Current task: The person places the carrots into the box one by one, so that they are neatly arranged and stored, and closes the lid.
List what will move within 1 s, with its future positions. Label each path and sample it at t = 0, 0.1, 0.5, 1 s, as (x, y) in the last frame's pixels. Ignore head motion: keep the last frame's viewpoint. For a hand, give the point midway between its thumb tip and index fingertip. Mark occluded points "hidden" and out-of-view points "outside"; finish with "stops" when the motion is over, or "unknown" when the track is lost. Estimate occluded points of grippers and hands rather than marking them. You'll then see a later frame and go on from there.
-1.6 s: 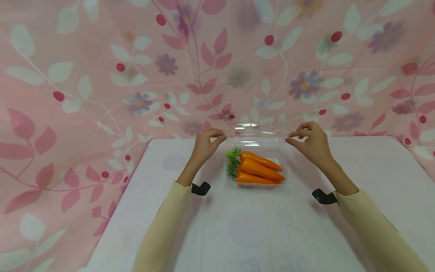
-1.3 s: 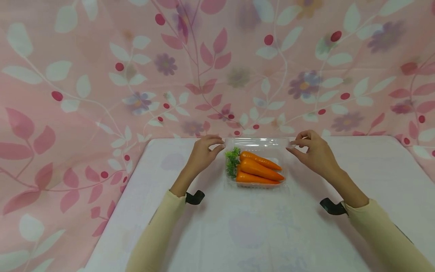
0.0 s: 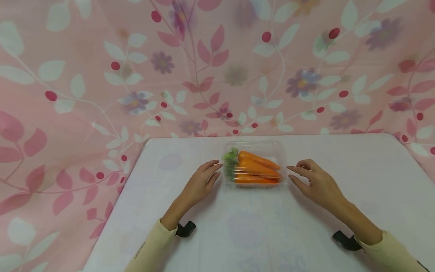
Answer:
right hand: (289, 175) (290, 177) (289, 181) (289, 185)

